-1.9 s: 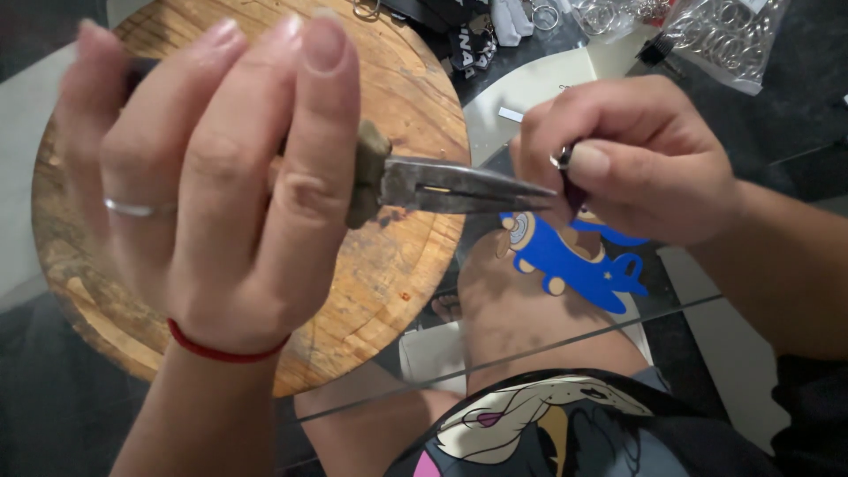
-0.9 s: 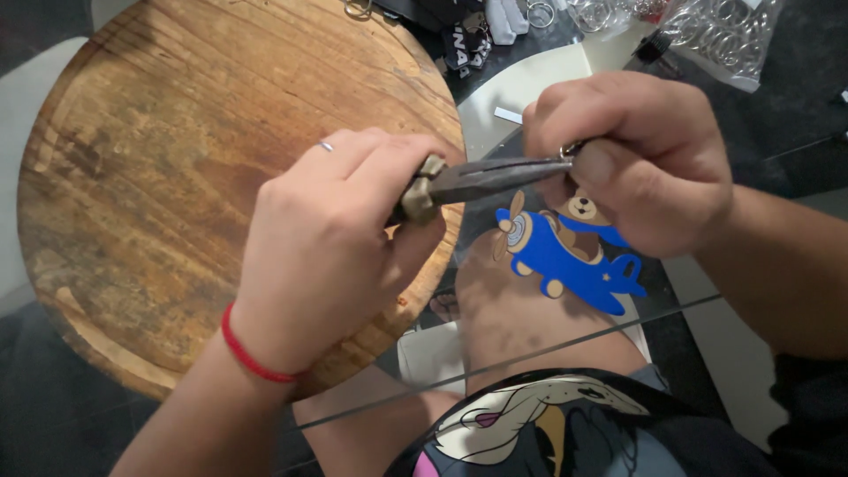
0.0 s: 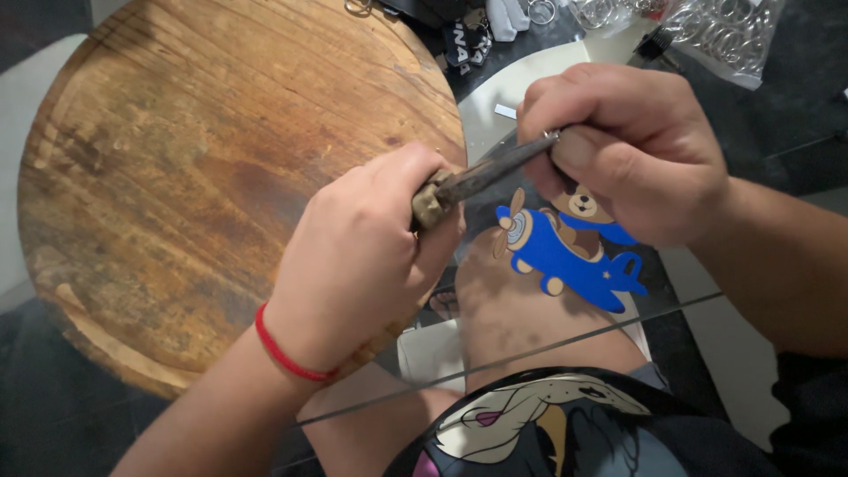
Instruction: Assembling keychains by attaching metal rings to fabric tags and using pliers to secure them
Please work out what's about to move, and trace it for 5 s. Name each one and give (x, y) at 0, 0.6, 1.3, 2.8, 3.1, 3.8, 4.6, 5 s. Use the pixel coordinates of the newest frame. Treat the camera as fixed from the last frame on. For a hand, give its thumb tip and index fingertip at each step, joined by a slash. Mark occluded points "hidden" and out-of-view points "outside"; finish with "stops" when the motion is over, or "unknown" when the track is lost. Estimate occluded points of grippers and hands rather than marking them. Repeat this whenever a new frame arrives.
needle-nose pliers: (432, 199) (432, 201) (432, 195) (385, 162) (379, 160) (387, 165) (402, 165) (408, 173)
black tag keychain with ring: (559, 143) (566, 137) (565, 140) (545, 179) (534, 188) (534, 198) (541, 193) (541, 217)
left hand: (451, 205)/(440, 204) (452, 210)/(438, 199) (431, 209)/(420, 196) (378, 121)/(347, 15) (322, 84)/(329, 30) (368, 104)/(350, 93) (348, 126)/(344, 33) (373, 108)/(345, 35)
right hand: (561, 144)/(526, 163) (556, 144)/(529, 158) (555, 145)/(541, 157) (553, 171)/(513, 180) (544, 179)/(501, 182) (543, 185)/(498, 188) (542, 158)/(509, 165) (542, 187)/(514, 193)

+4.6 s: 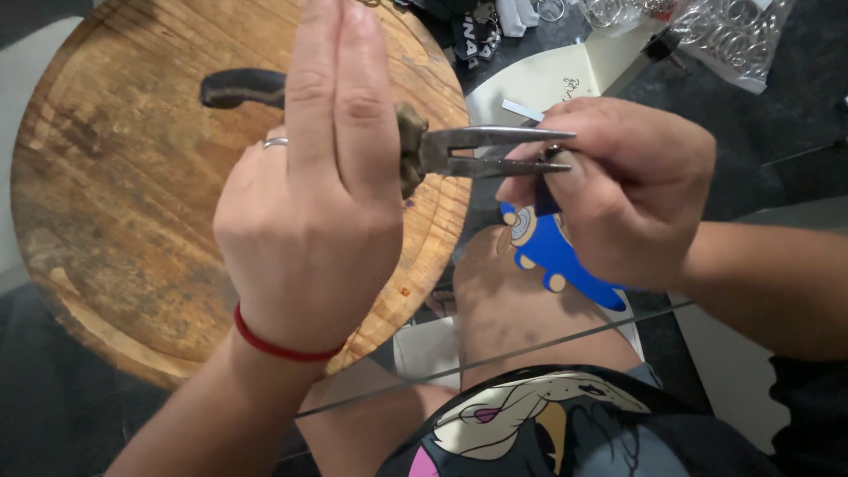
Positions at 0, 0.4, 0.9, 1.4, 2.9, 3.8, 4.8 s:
needle-nose pliers: (411, 150) (416, 158) (389, 225) (388, 228) (423, 185) (426, 191) (339, 119)
black tag keychain with ring: (547, 183) (547, 206) (524, 209) (525, 242) (539, 230) (545, 234) (563, 30)
left hand: (358, 107)/(356, 14) (384, 89)/(358, 15) (463, 165)/(471, 152) (482, 211)/(477, 199) (402, 110)/(402, 110) (414, 117)/(403, 131) (349, 129)/(377, 85)
right hand: (550, 147)/(515, 155) (550, 176)/(520, 183) (499, 163)/(483, 194) (494, 212)/(487, 238) (539, 232)/(522, 205) (546, 236)/(528, 210) (623, 17)/(604, 17)

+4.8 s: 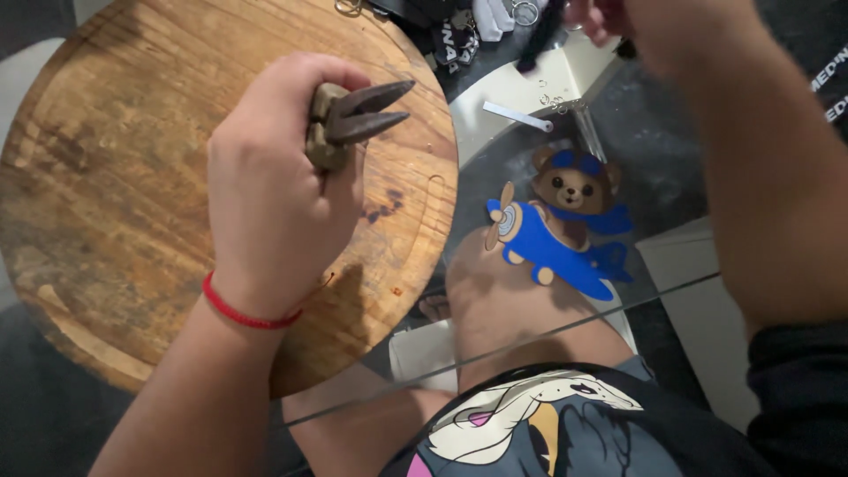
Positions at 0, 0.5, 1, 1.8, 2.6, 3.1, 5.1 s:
needle-nose pliers: (327, 127) (337, 137) (327, 154) (324, 170) (360, 152) stops
small metal jump ring: hidden hidden hidden (490, 106) (455, 140) (456, 143) hidden
left hand: (337, 137)/(363, 94) (331, 147)/(333, 118) (325, 178)/(307, 138) (412, 148)/(405, 141) (444, 141)/(455, 141) (445, 135)/(455, 129) (379, 121)/(382, 132)
right hand: (596, 23)/(577, 24) (541, 3)/outside (543, 93)/(548, 88) (496, 124)/(499, 102) (462, 153)/(479, 124) (461, 167)/(452, 146) outside

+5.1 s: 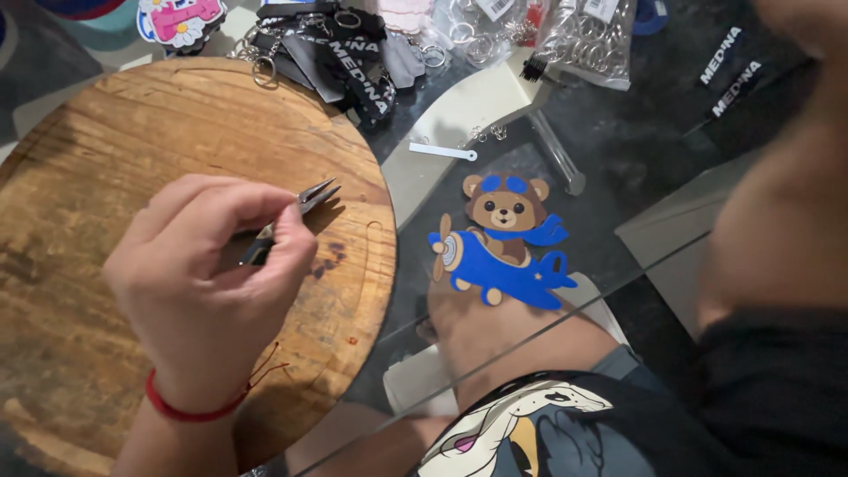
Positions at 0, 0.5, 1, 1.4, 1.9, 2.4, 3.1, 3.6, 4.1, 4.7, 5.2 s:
black MEDINA tag: (721, 54) (595, 90) (450, 130) (461, 99) (466, 90) (409, 119) (408, 160) (389, 164) (269, 189) (288, 206) (288, 208)
black MEDINA tag: (737, 89) (668, 95) (589, 103) (515, 110) hidden hidden (522, 100) stops
small metal jump ring: hidden hidden hidden hidden (322, 207) (326, 202) (347, 204) (343, 199) (251, 172) (250, 180) (260, 183)
left hand: (283, 202)/(286, 213) (282, 200)/(289, 211) (295, 208)/(300, 220) (302, 212)/(303, 214) (301, 209)/(309, 218) (310, 207)/(312, 214) (332, 207)/(337, 218) (328, 209)/(335, 216) (233, 177)/(239, 180) (232, 182)/(234, 183) (248, 184)/(249, 193)
right hand: (749, 15)/(772, 25) (615, 199)/(599, 128) (506, 131)/(429, 116) (474, 76)/(465, 60) (474, 98)/(476, 83) (413, 110)/(429, 99) (405, 173)/(394, 164) (407, 159)/(418, 130) (452, 43)/(468, 49) (488, 46)/(475, 37) (480, 75)/(477, 57)

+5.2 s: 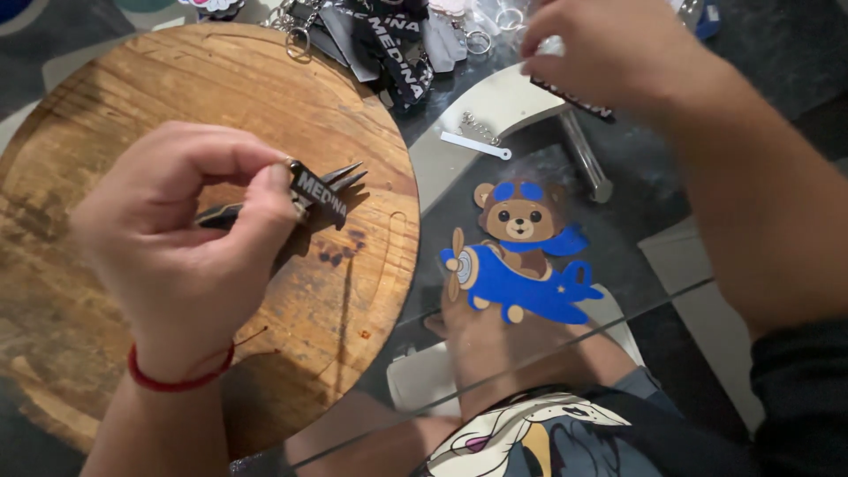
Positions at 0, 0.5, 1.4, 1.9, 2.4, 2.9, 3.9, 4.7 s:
black MEDINA tag: (319, 191) (322, 191) (321, 196) (378, 233) hidden hidden (388, 259) (161, 129)
metal key ring with chain: hidden hidden hidden (479, 133) (467, 184) (466, 185) (417, 186) hidden
small metal jump ring: (290, 162) (293, 162) (300, 169) (371, 205) (405, 226) (403, 222) (375, 206) hidden
left hand: (277, 161)/(277, 172) (281, 162)/(279, 176) (286, 174)/(291, 184) (361, 211)/(362, 226) (393, 229)/(396, 241) (388, 226)/(390, 241) (360, 211)/(370, 227) (57, 90)/(66, 153)
right hand: (526, 67)/(524, 47) (523, 56)/(528, 47) outside (478, 153)/(503, 126) (451, 212)/(496, 175) (441, 212)/(491, 178) (421, 199)/(447, 175) (240, 337)/(266, 276)

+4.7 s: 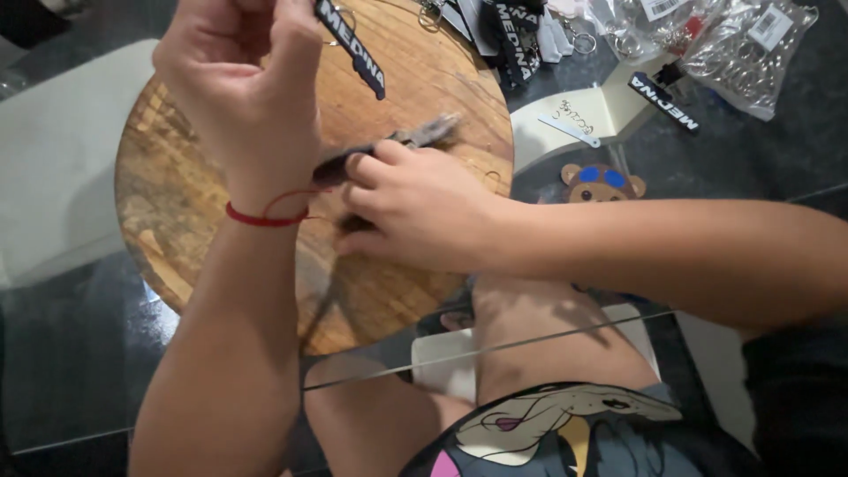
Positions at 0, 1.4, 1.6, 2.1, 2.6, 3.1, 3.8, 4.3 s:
needle-nose pliers: (395, 146) (612, 97) (600, 100) (597, 108) (586, 123) (581, 128) (575, 121) (579, 116)
black MEDINA tag: (352, 46) (492, 134) (494, 142) (500, 157) (489, 144) (481, 138) (486, 145) (477, 112)
small metal jump ring: hidden (489, 116) (484, 129) (486, 127) (478, 129) (478, 119) (484, 113) (479, 105)
left hand: outside/(285, 47) (474, 112)/(479, 121) (479, 114)/(483, 126) (479, 121)/(484, 131) (469, 118)/(482, 124) (459, 108)/(475, 116) (481, 106)/(486, 102) (498, 131)/(503, 87)
right hand: (335, 253)/(364, 207) (591, 161)/(644, 126) (587, 161)/(637, 128) (585, 150)/(642, 135) (573, 155)/(622, 155) (565, 177)/(631, 183) (561, 158)/(616, 165) (567, 156)/(621, 165)

